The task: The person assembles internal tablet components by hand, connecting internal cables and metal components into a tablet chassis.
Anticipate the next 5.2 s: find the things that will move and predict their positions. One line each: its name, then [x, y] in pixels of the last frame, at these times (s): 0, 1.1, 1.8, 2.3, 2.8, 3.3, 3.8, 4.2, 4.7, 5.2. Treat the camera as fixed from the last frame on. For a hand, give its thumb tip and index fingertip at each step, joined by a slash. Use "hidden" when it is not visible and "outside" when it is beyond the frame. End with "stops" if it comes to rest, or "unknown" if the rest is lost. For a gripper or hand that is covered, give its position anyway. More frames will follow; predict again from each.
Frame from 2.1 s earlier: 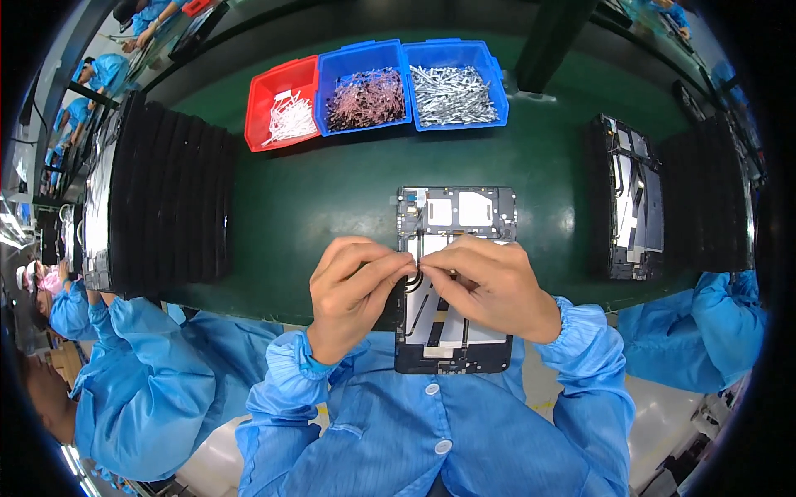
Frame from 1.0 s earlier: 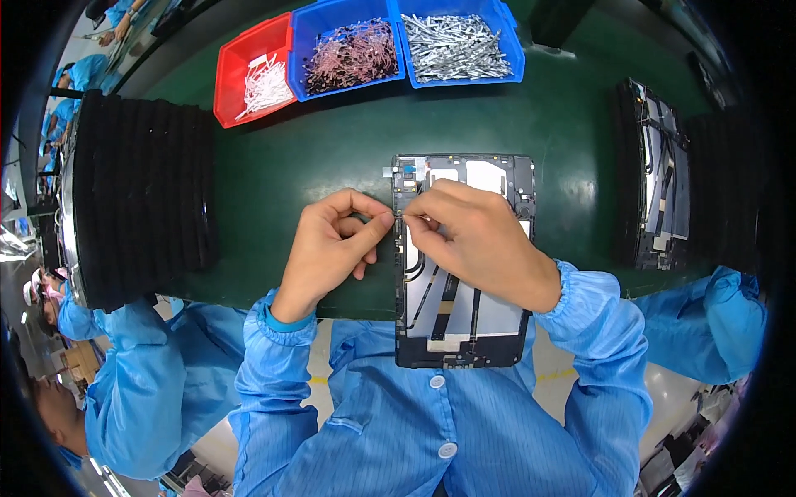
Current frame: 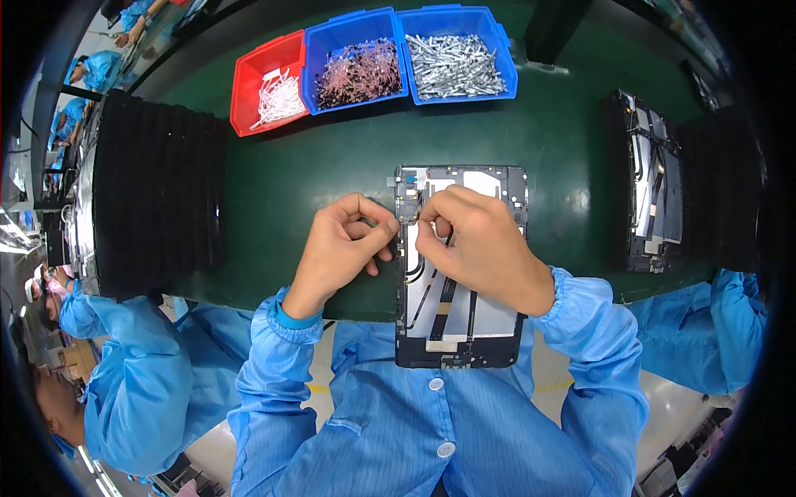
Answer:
thin silver metal strip: hidden hidden hidden hidden hidden hidden [460, 53] [446, 188] [435, 223] [427, 221]
left hand: [395, 228]/[388, 221] [400, 213]/[390, 213] [401, 216]/[392, 216] [400, 215]/[392, 215] [401, 213]/[394, 215] [400, 213]/[394, 216] [398, 213]/[392, 214] [436, 213]/[435, 191] [425, 228]/[422, 220] [414, 222]/[416, 222]
right hand: [426, 230]/[431, 224] [449, 54]/[451, 43] [436, 87]/[435, 55] [455, 94]/[448, 67] [462, 83]/[462, 67] [476, 57]/[471, 49] [474, 53]/[476, 51] [464, 161]/[455, 162] [448, 235]/[447, 224] [448, 243]/[448, 232]

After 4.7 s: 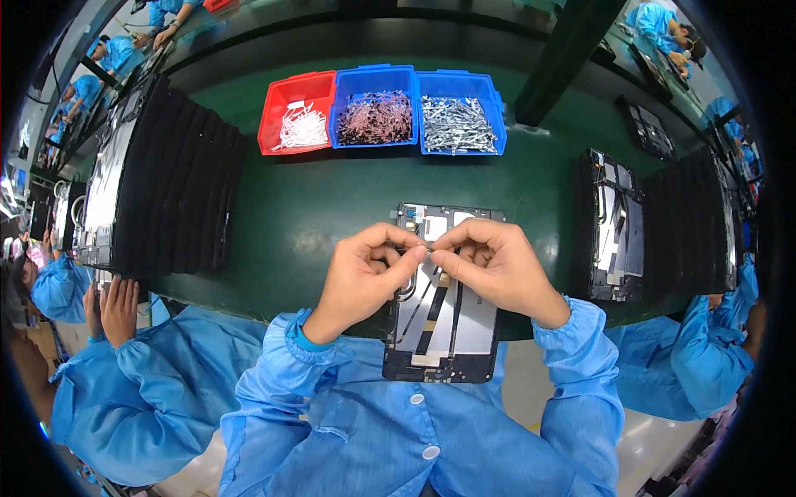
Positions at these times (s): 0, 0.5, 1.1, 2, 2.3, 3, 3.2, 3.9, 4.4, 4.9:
open tablet chassis on foam tray: [445, 296] [445, 296] [445, 296] [372, 194] [382, 207] [389, 207] [394, 210] [395, 207] [407, 218] [347, 204]
thin silver metal strip: [429, 250] [423, 247] [476, 237] [498, 250] [418, 283] [424, 281] [428, 283] [430, 279] [444, 290] hidden
left hand: [422, 253]/[418, 248] [413, 247]/[413, 249] [307, 147]/[302, 146] [389, 282]/[376, 252] [405, 268]/[386, 237] [402, 257]/[374, 211] [405, 256]/[375, 210] [404, 256]/[378, 212] [412, 263]/[383, 213] [356, 262]/[343, 237]
right hand: [440, 259]/[439, 252] [440, 266]/[440, 257] [482, 234]/[480, 233] [509, 244]/[503, 233] [430, 276]/[428, 277] [430, 276]/[431, 271] [433, 281]/[439, 278] [435, 268]/[435, 264] [447, 272]/[450, 249] [521, 258]/[531, 206]

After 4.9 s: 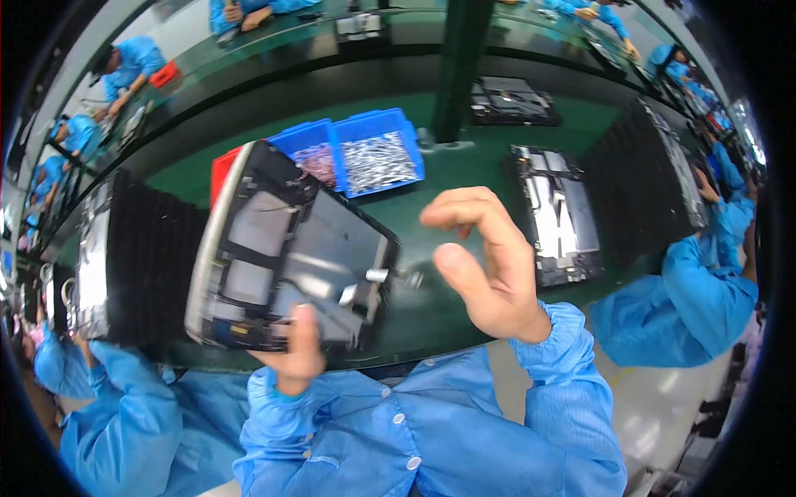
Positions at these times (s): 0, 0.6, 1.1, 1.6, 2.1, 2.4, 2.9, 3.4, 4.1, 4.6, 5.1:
open tablet chassis on foam tray: [296, 255] [580, 213] [570, 213] stops
open tablet chassis on foam tray: [512, 102] [512, 102] [512, 102] [486, 103] [470, 74] [468, 77] [557, 49] [553, 266] [394, 310] [402, 316] [405, 318]
tiny black component with pink tab: hidden hidden hidden hidden hidden hidden hidden hidden [304, 234] [358, 296] [360, 305]
left hand: [307, 303]/[292, 283] [385, 287]/[376, 260] [377, 289]/[375, 269] [370, 286]/[372, 272] [372, 293]/[376, 277] [375, 293]/[379, 279] [324, 231]/[322, 219] [309, 178]/[300, 174] [306, 240]/[303, 237] [359, 303]/[356, 295] [358, 309]/[351, 300]
right hand: [430, 271]/[432, 223] [622, 234]/[612, 220] [611, 222]/[617, 210] [501, 130]/[506, 97] [481, 108]/[493, 91] [493, 94]/[501, 102] [582, 42]/[582, 48] [631, 326]/[642, 304] [433, 407]/[413, 392] [406, 247]/[411, 225] [369, 318]/[367, 301]

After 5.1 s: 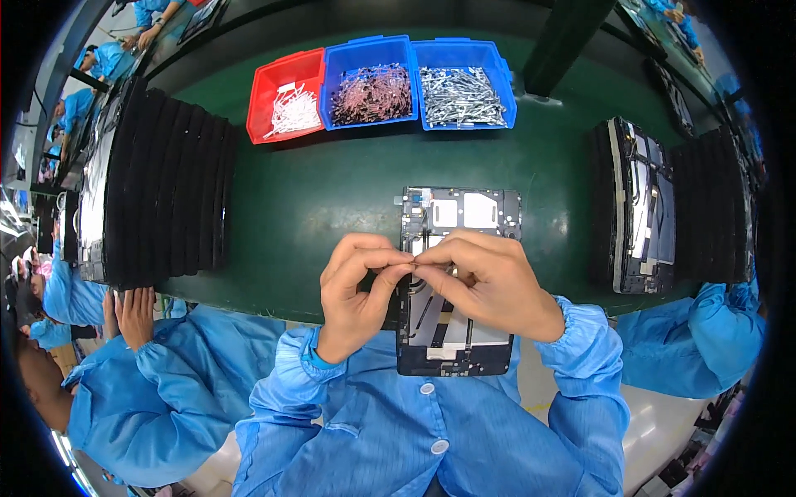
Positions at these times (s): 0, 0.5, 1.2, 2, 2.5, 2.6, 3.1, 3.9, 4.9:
thin silver metal strip: hidden hidden hidden hidden hidden hidden hidden [469, 121] [424, 227]
tiny black component with pink tab: [414, 263] [410, 249] [405, 240] [404, 240] [407, 242] [412, 240] hidden hidden hidden
left hand: [409, 267]/[405, 256] [401, 259]/[394, 233] [394, 244]/[390, 243] [393, 246]/[388, 243] [397, 246]/[388, 243] [397, 245]/[388, 242] [404, 241]/[396, 235] [404, 226]/[396, 223] [405, 229]/[414, 222]
right hand: [424, 282]/[425, 262] [429, 260]/[432, 251] [417, 249]/[427, 245] [418, 251]/[421, 243] [423, 250]/[427, 243] [428, 248]/[436, 245] [463, 148]/[466, 145] [474, 131]/[476, 125] [436, 229]/[432, 239]

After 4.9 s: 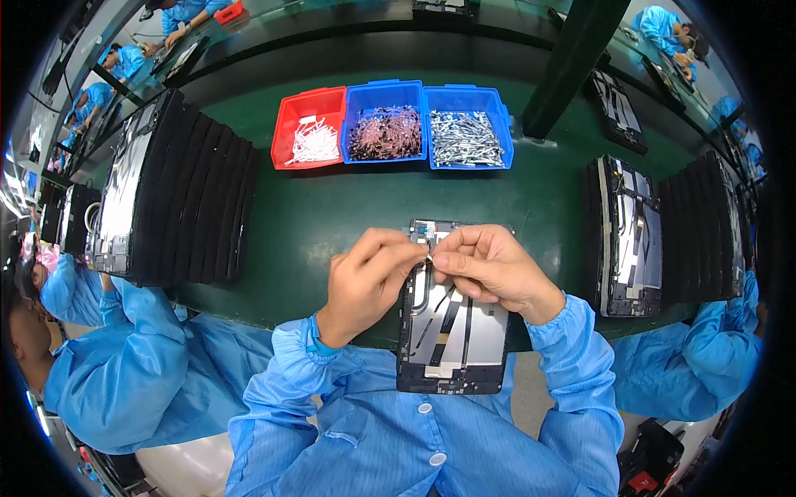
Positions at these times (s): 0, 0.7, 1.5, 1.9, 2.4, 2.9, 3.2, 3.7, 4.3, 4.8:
open tablet chassis on foam tray: [455, 308] [455, 308] [453, 312] [408, 274] [281, 223] [381, 212] [379, 213] [381, 215] [391, 217] [392, 220]
thin silver metal strip: [430, 253] [421, 245] [477, 268] [540, 171] [569, 171] [425, 284] [412, 277] [408, 283] [418, 285] [420, 285]
left hand: [413, 255]/[421, 248] [410, 232]/[413, 241] [426, 299]/[418, 279] [377, 291]/[365, 266] [285, 279]/[265, 264] [394, 271]/[369, 231] [396, 269]/[373, 232] stops
right hand: [441, 255]/[436, 264] [438, 259]/[438, 252] [480, 270]/[484, 270] [546, 175]/[541, 176] [574, 171]/[569, 171] [433, 272]/[436, 272] [419, 270]/[419, 270] [414, 278]/[417, 275] [421, 278]/[431, 283] [426, 264]/[426, 257]

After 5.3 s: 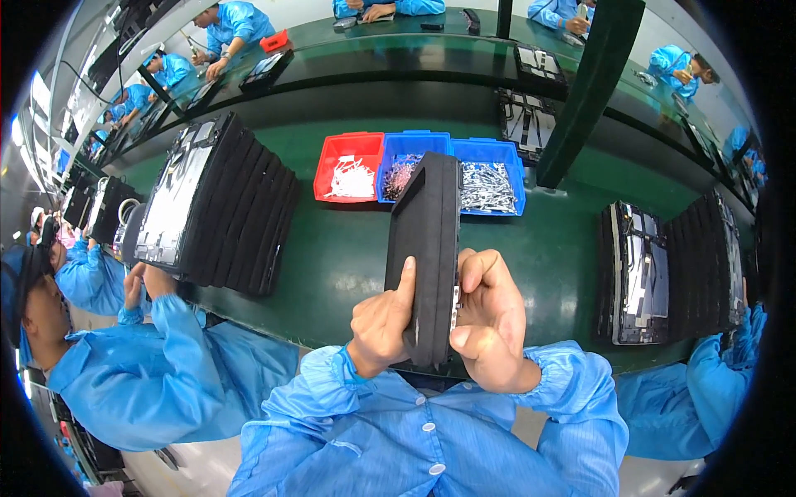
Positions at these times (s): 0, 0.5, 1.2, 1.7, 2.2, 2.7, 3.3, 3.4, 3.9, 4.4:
open tablet chassis on foam tray: [429, 260] [447, 333] [432, 337] [583, 298] [656, 278] [646, 268] stops
open tablet chassis on foam tray: [529, 127] [529, 127] [529, 127] [529, 127] [529, 127] [529, 127] [529, 127] [452, 96] [421, 71] [517, 244]
left hand: [423, 304]/[410, 261] [430, 302]/[438, 282] [422, 289]/[438, 272] [448, 299]/[452, 274] [445, 301]/[450, 286] [447, 305]/[453, 294] [444, 310]/[450, 301] [444, 312]/[451, 302] [444, 311]/[451, 299] [398, 209]/[397, 199]
right hand: [455, 332]/[468, 285] [487, 350]/[469, 328] [441, 362]/[422, 364] [623, 305]/[624, 283] [685, 258]/[679, 253] [657, 239]/[664, 216] [426, 112]/[478, 104] [409, 115]/[466, 108] [426, 89]/[460, 89] [506, 346]/[573, 213]

